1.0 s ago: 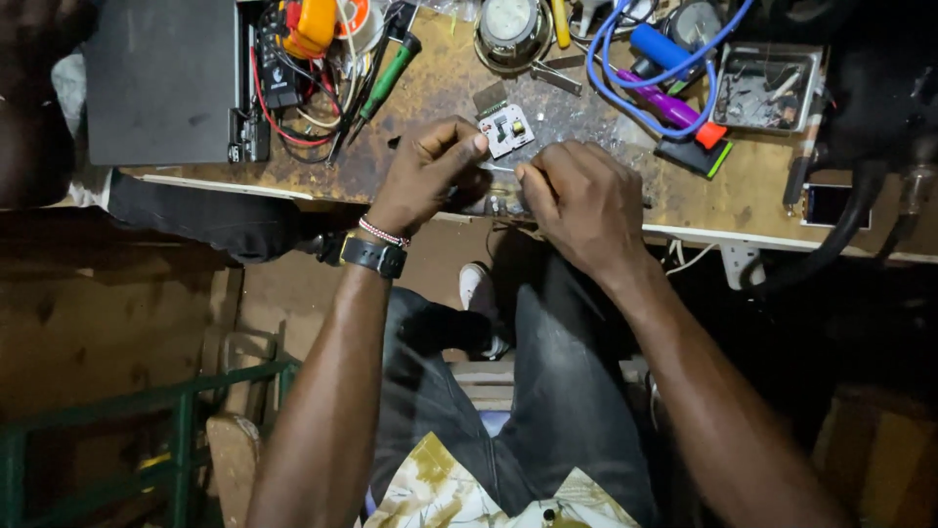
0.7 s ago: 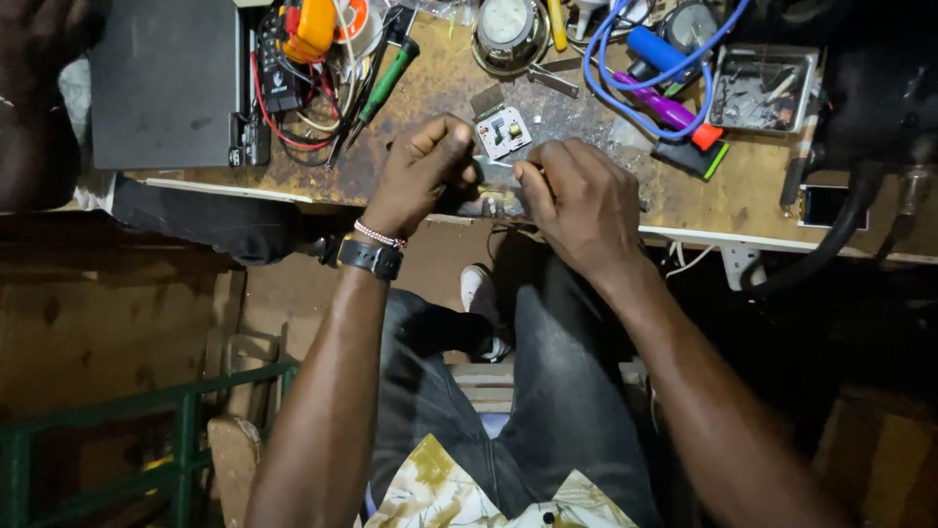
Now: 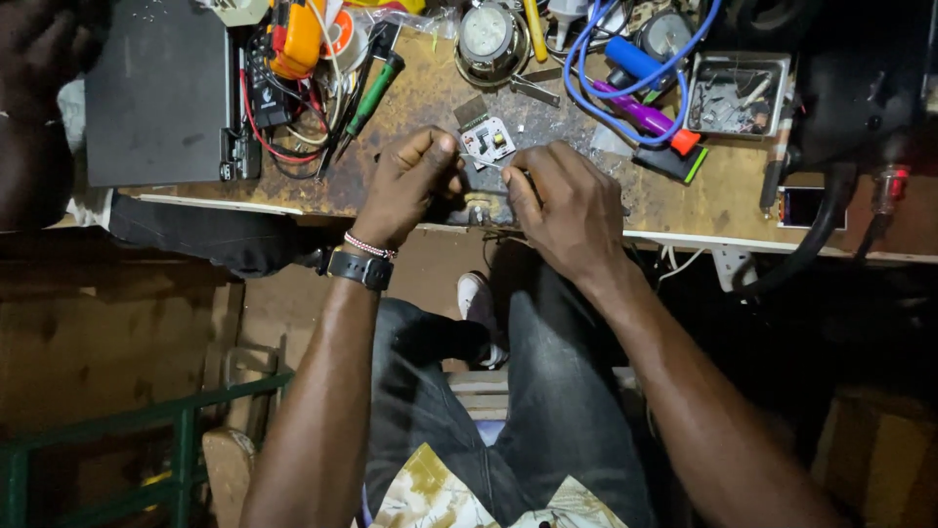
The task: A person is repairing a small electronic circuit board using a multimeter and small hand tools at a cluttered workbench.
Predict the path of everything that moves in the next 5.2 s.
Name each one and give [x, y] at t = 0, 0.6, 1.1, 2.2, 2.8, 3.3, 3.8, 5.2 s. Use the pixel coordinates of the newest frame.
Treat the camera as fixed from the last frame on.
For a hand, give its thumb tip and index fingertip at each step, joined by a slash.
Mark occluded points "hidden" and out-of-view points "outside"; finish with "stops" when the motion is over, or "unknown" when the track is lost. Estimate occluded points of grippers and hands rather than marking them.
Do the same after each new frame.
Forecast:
metal tweezers: [491, 166] [490, 162] [492, 163] [492, 176] [491, 177] [493, 183] [501, 162] [527, 150]
left hand: [453, 139]/[461, 163] [455, 155]/[464, 155] [462, 160]/[470, 160] [476, 171]/[472, 178] [472, 168]/[473, 176] [469, 176]/[474, 178] [469, 172]/[478, 172] [472, 123]/[461, 106]
right hand: [511, 169]/[512, 167] [513, 167]/[513, 169] [507, 171]/[516, 169] [504, 184]/[524, 197] [517, 176]/[518, 191] [518, 184]/[520, 195] [521, 169]/[522, 180] [549, 147]/[547, 157]

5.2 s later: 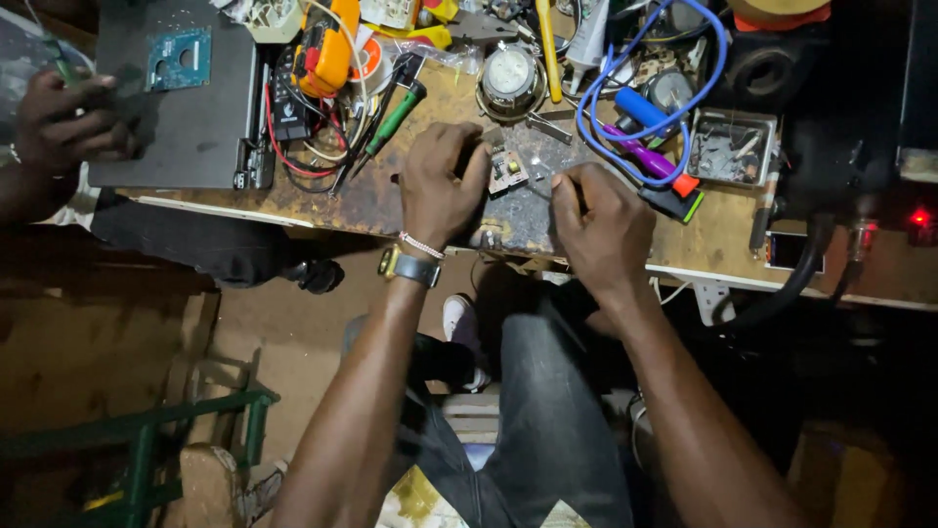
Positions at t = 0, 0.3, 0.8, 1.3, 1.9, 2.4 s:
left hand: [489, 148]/[480, 132] [488, 147]/[477, 140] [495, 152]/[468, 157] [482, 150]/[469, 167] [489, 146]/[475, 157] [490, 147]/[474, 151]
right hand: [566, 176]/[563, 185] [559, 180]/[559, 188] [557, 188]/[565, 201] [550, 191]/[564, 204] stops

